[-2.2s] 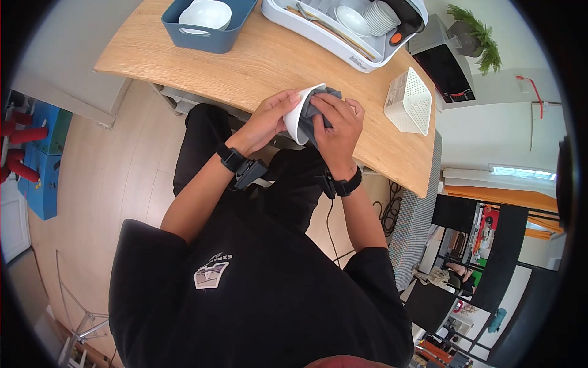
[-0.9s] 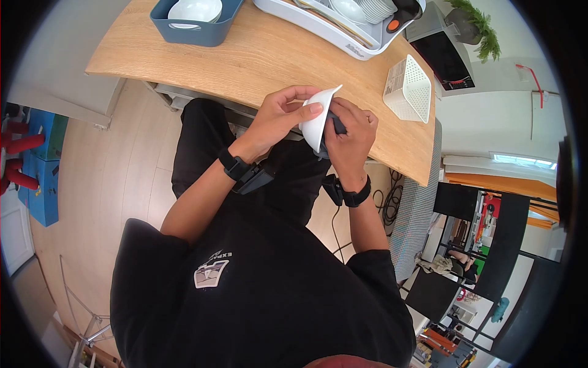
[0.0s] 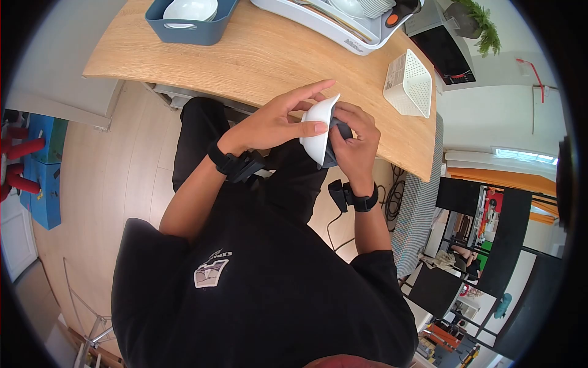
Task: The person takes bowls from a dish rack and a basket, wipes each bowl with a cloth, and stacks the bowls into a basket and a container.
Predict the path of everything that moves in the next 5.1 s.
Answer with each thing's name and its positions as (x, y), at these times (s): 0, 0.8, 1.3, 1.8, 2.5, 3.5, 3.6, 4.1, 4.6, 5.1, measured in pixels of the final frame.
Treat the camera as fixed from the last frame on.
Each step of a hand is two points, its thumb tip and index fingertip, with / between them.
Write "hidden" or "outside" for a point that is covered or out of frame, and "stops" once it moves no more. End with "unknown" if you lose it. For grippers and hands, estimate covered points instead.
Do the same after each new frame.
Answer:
white bowl with tab handle: (318, 129) (315, 137) (309, 150) (312, 160) (313, 164) (331, 166) (334, 160) (325, 128) (317, 135) (324, 140)
gray cloth: (336, 140) (333, 151) (330, 154) (333, 153) (332, 152) (290, 167) (293, 173) (359, 156) (346, 139) (359, 120)
left hand: (323, 130)/(331, 86) (316, 146)/(332, 96) (313, 143)/(330, 113) (315, 124)/(320, 128) (310, 138)/(309, 131) (325, 131)/(318, 138) (319, 120)/(316, 131) (295, 94)/(299, 111) (322, 126)/(319, 129) (311, 114)/(316, 122)
right hand: (333, 125)/(331, 112) (329, 138)/(324, 123) (330, 141)/(323, 127) (323, 151)/(315, 139) (327, 158)/(316, 147) (328, 163)/(323, 154) (333, 165)/(328, 153) (368, 137)/(360, 121) (350, 135)/(350, 121) (362, 129)/(365, 112)

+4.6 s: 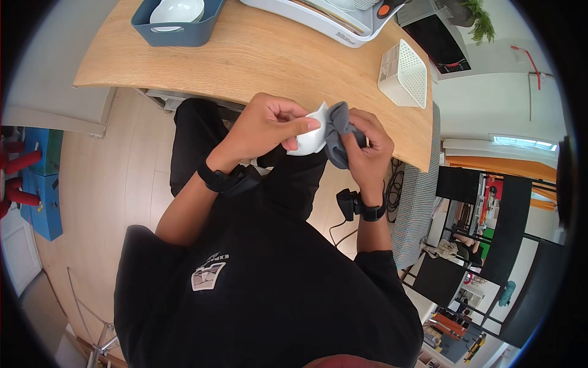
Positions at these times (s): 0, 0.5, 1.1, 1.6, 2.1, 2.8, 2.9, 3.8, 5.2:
white bowl with tab handle: (311, 132) (318, 136) (314, 89) (317, 142) (328, 128) (324, 112) (323, 114) (333, 119) (313, 98)
gray cloth: (341, 134) (353, 114) (328, 137) (346, 128) (369, 141) (338, 146) (337, 145) (322, 164) (327, 144)
left hand: (315, 123)/(312, 125) (303, 111)/(309, 118) (311, 103)/(311, 108) (316, 127)/(316, 134) (292, 95)/(310, 99) (315, 116)/(319, 108) (314, 118)/(318, 111) (316, 115)/(313, 95) (298, 95)/(306, 86)
right hand: (345, 129)/(344, 115) (357, 122)/(359, 105) (338, 128)/(342, 116) (349, 125)/(352, 110) (372, 119)/(361, 107) (347, 128)/(351, 117) (348, 127)/(351, 116) (351, 130)/(341, 113) (340, 133)/(342, 122)

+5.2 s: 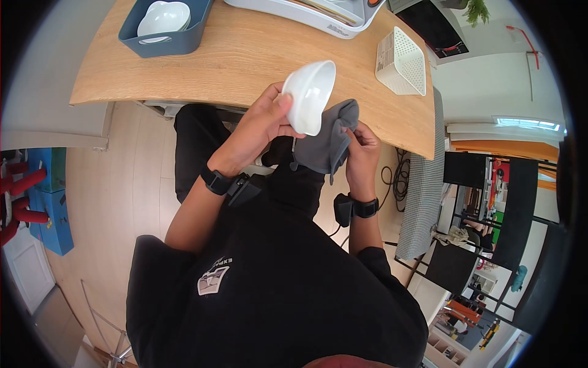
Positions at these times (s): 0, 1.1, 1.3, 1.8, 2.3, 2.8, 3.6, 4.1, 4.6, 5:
white bowl with tab handle: (309, 96) (256, 70) (255, 66) (227, 15) outside (168, 12) (182, 10) (172, 10) (179, 14) (187, 14)
gray cloth: (328, 140) (447, 136) (399, 121) (400, 116) (402, 117) stops
left hand: (292, 94)/(300, 84) (269, 101)/(263, 75) (270, 101)/(260, 72) (220, 53)/(203, 13) outside (158, 1)/outside (192, 11)/(181, 17) (184, 17)/(158, 36) (185, 8)/(184, 0) (198, 14)/(186, 14)
right hand: (340, 128)/(341, 117) (458, 136)/(462, 135) (405, 114)/(409, 109) (395, 111)/(400, 107) stops

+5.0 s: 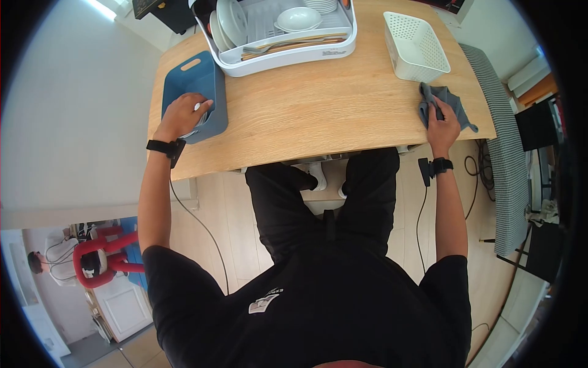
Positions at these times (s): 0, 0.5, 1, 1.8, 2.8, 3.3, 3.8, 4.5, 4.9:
white bowl with tab handle: (199, 110) (182, 117) stops
gray cloth: (443, 106) (443, 107) (446, 106) (443, 109) (351, 139) (356, 137) (358, 145) (342, 146) (356, 148)
white bowl with tab handle: (298, 19) (298, 19) (303, 16) (308, 72) (327, 159) (322, 147) (320, 138) (325, 164) (322, 156)
left hand: (210, 102)/(204, 103) (257, 58)/(255, 44) (324, 29)/(318, 20) (283, 79)/(286, 77) (311, 158)/(315, 152) (284, 151)/(302, 142) (297, 152)/(308, 145) (317, 163)/(319, 160) (287, 154)/(302, 153)
right hand: (432, 104)/(435, 97) (431, 105)/(434, 97) (432, 105)/(434, 98) (428, 106)/(430, 99) (352, 147)/(348, 132) (360, 140)/(356, 118) (364, 143)/(357, 124) (355, 152)/(339, 137) (364, 147)/(353, 127)

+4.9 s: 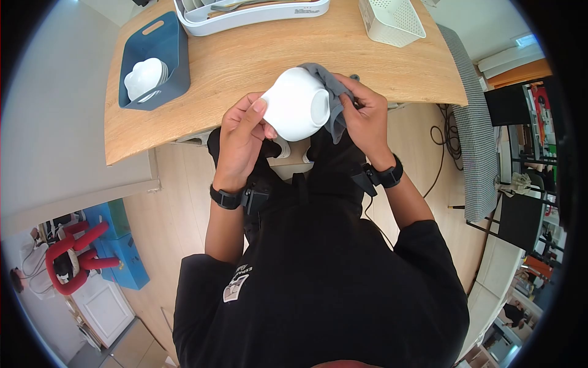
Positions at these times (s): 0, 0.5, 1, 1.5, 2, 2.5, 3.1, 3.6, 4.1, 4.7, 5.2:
gray cloth: (333, 97) (328, 97) (333, 97) (326, 103) (321, 111) (326, 104) (321, 140) (317, 122) (320, 141) (318, 123) (316, 142)
white bowl with tab handle: (297, 104) (291, 94) (295, 83) (297, 109) (291, 107) (299, 118) (292, 110) (293, 116) (294, 110) (300, 118) (292, 112)
left hand: (260, 99)/(276, 100) (266, 95)/(278, 92) (275, 101)/(283, 96) (266, 99)/(264, 85) (275, 97)/(278, 80) (315, 137)/(297, 84) (314, 150)/(292, 79) (316, 157)/(294, 84) (315, 152)/(294, 80) (321, 151)/(298, 87) (314, 148)/(289, 84)
right hand: (341, 96)/(329, 75) (339, 102)/(326, 81) (339, 100)/(333, 81) (338, 105)/(330, 85) (325, 117)/(312, 99) (320, 125)/(302, 111) (318, 128)/(303, 114) (322, 119)/(308, 107) (318, 138)/(302, 126) (322, 122)/(309, 109) (314, 137)/(299, 128)

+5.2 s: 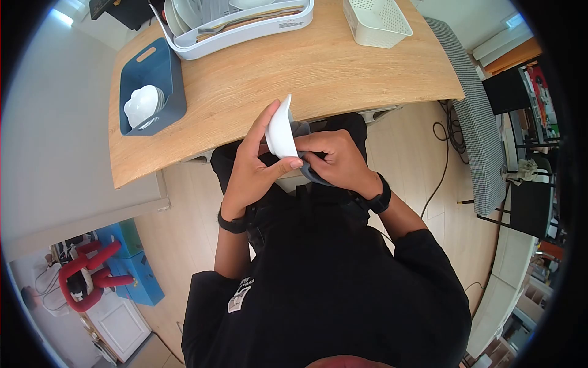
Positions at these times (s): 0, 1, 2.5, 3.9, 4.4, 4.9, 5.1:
gray cloth: (309, 156) (302, 147) (311, 152) (319, 159) (323, 171) (324, 159) (324, 156)
white bowl with tab handle: (281, 130) (278, 138) (280, 132) (296, 146) (290, 139) (294, 142) (293, 145)
left hand: (306, 164)/(276, 102) (294, 161)/(272, 106) (303, 163)/(275, 106) (312, 173)/(295, 115) (310, 173)/(288, 111) (309, 174)/(292, 114) (307, 174)/(294, 115)
right hand: (307, 152)/(291, 145) (305, 153)/(289, 147) (317, 147)/(303, 133) (316, 146)/(301, 134) (312, 159)/(298, 150) (322, 141)/(307, 126) (322, 135)/(309, 121)

